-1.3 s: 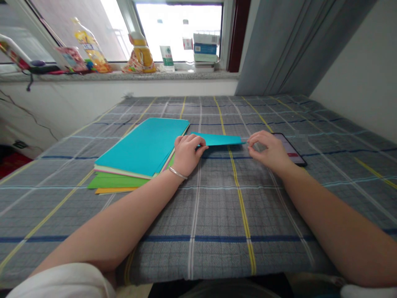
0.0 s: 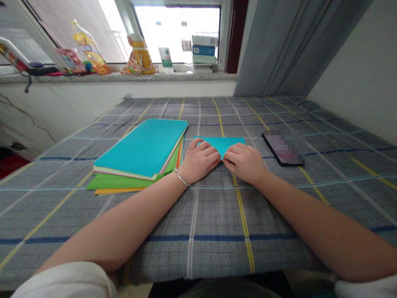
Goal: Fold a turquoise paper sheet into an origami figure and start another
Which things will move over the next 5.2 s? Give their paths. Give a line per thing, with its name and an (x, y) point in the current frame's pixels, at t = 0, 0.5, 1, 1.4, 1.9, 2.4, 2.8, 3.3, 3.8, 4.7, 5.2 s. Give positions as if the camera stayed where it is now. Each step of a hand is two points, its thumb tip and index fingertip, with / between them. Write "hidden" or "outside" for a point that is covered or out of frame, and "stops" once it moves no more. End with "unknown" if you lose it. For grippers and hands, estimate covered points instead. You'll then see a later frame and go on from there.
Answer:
small turquoise paper sheet: (222, 147) (223, 146) (227, 143) (230, 139) (229, 148) (231, 147) (225, 149) (227, 153) (228, 152) (226, 157) (225, 157)
left hand: (220, 158)/(217, 160) (217, 156)/(214, 158) (211, 153)/(209, 155) (208, 151)/(207, 151) (205, 156)/(208, 156) (200, 156)/(206, 143) (205, 154)/(210, 145) (218, 161)/(218, 155) (210, 149)/(206, 155) (208, 148)/(207, 142) (204, 147)/(207, 142)
right hand: (225, 158)/(227, 162) (235, 154)/(235, 157) (247, 145)/(247, 148) (250, 144)/(250, 147) (247, 164)/(240, 163) (262, 151)/(253, 154) (244, 155)/(243, 156) (229, 156)/(228, 157) (238, 147)/(239, 143) (238, 146)/(241, 143) (240, 145)/(238, 141)

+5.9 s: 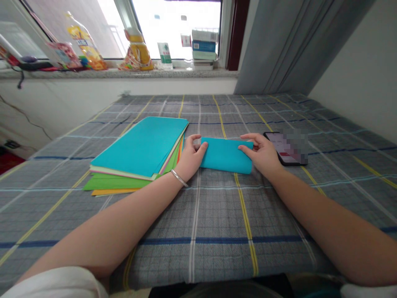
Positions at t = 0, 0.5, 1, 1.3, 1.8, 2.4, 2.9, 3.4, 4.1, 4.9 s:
small turquoise paper sheet: (226, 155) (226, 155) (227, 155) (226, 155) (226, 155) (225, 157) (232, 160) (236, 145) (231, 150) (226, 152)
left hand: (206, 145)/(203, 140) (207, 145)/(202, 137) (205, 145)/(206, 139) (205, 143)/(206, 140) (205, 144)/(207, 139) (207, 144)/(208, 141) (215, 144)/(219, 141) (219, 148)/(217, 148) (222, 146)/(223, 142) (207, 137)/(210, 137)
right hand: (238, 147)/(240, 139) (240, 147)/(239, 142) (240, 146)/(238, 141) (240, 146)/(237, 141) (240, 146)/(237, 141) (238, 147)/(236, 144) (231, 143)/(227, 143) (245, 133)/(243, 134) (240, 140)/(237, 142) (240, 141)/(236, 140)

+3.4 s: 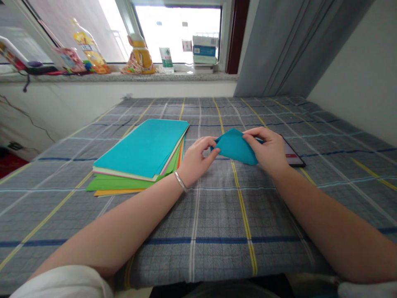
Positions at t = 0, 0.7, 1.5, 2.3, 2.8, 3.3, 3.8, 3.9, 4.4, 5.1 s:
small turquoise paper sheet: (236, 147) (231, 152) (225, 154) (224, 162) (224, 162) (224, 162) (224, 164) stops
left hand: (219, 150)/(217, 149) (221, 148)/(222, 145) (208, 139)/(210, 140) (204, 152)/(204, 155) (204, 153)/(207, 152) (210, 156)/(214, 160) (210, 158)/(215, 161) (210, 159)/(215, 161) (217, 159)/(216, 158) (221, 168)/(220, 153)
right hand: (244, 135)/(242, 137) (239, 142)/(236, 144) (239, 143)/(235, 142) (236, 152)/(234, 151) (237, 153)/(232, 153) (236, 153)/(233, 153) (231, 158)/(223, 155) (230, 158)/(220, 156) (219, 162)/(220, 155) (218, 176)/(220, 151)

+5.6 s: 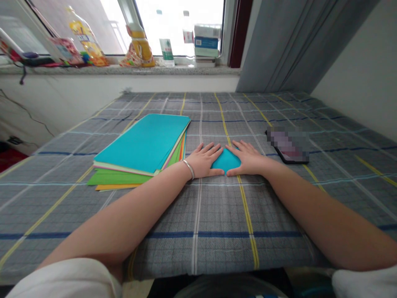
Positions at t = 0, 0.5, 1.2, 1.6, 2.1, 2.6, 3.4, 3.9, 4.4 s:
small turquoise paper sheet: (226, 161) (225, 162) (226, 161) (225, 157) (225, 151) (225, 151) (222, 143) (217, 139) (225, 149)
left hand: (224, 174)/(223, 149) (212, 174)/(215, 151) (201, 181)/(206, 147) (217, 172)/(220, 163) (227, 158)/(221, 159) (228, 157)/(224, 158) (221, 153)/(218, 153) (213, 146)/(209, 147) (225, 156)/(221, 156)
right hand: (226, 175)/(226, 145) (233, 177)/(232, 144) (243, 176)/(234, 146) (232, 168)/(228, 167) (229, 156)/(227, 159) (229, 157)/(230, 160) (233, 154)/(232, 155) (241, 148)/(241, 150) (227, 158)/(227, 157)

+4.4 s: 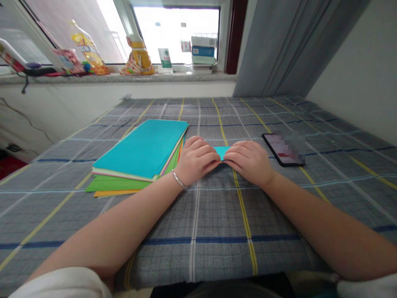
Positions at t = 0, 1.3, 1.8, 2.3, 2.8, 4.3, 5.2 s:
small turquoise paper sheet: (221, 153) (222, 150) (224, 155) (226, 146) (224, 157) (221, 162) (232, 152)
left hand: (222, 160)/(218, 161) (211, 153)/(208, 155) (215, 156)/(212, 159) (207, 150)/(204, 153) (207, 173)/(204, 176) (208, 159)/(209, 151) (214, 162)/(217, 143)
right hand: (224, 162)/(223, 161) (238, 151)/(238, 154) (236, 153)/(237, 157) (248, 145)/(249, 147) (249, 152)/(248, 153) (239, 158)/(233, 148) (243, 151)/(242, 148)

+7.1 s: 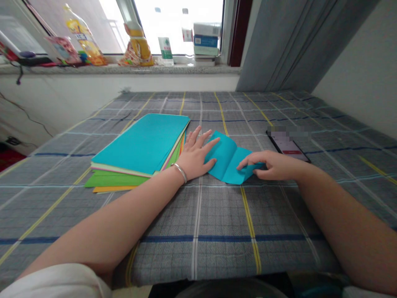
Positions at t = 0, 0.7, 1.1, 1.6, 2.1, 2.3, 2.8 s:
left hand: (214, 160)/(218, 140) (227, 177)/(232, 162) (225, 176)/(231, 163) (224, 180)/(230, 160) (221, 179)/(220, 177) (219, 177)/(214, 180) (221, 170)/(228, 156)
right hand: (254, 173)/(240, 172) (241, 160)/(244, 163) (243, 155)/(246, 158) (244, 155)/(248, 159) (243, 163)/(250, 166) (242, 164)/(249, 167) (239, 161)/(245, 164)

